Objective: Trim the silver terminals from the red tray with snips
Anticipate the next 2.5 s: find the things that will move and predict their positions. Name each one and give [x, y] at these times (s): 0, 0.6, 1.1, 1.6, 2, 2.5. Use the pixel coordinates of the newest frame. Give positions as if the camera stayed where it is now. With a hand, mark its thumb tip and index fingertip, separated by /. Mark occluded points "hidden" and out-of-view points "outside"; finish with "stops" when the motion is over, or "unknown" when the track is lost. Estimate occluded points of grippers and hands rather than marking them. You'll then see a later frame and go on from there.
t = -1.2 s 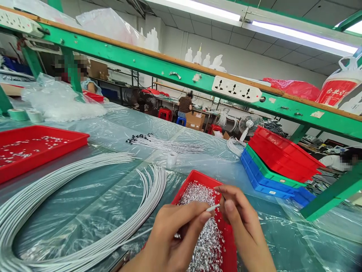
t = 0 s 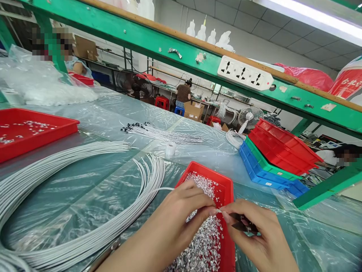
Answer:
white cable: [137, 201] [130, 203] [126, 200] [131, 193] [137, 197] [216, 197]
dark metal snips: [244, 224] [232, 212] [233, 203] [236, 200] [239, 202] [251, 222]
left hand: [216, 208]/[219, 219] [208, 206]/[207, 219] [207, 203]/[209, 215] [208, 204]/[215, 209] [211, 205]/[219, 211] [215, 196]/[216, 216]
right hand: [232, 221]/[223, 222] [225, 216]/[225, 221] [216, 203]/[218, 215] [216, 204]/[225, 215] [220, 198]/[222, 214] [222, 209]/[224, 199]

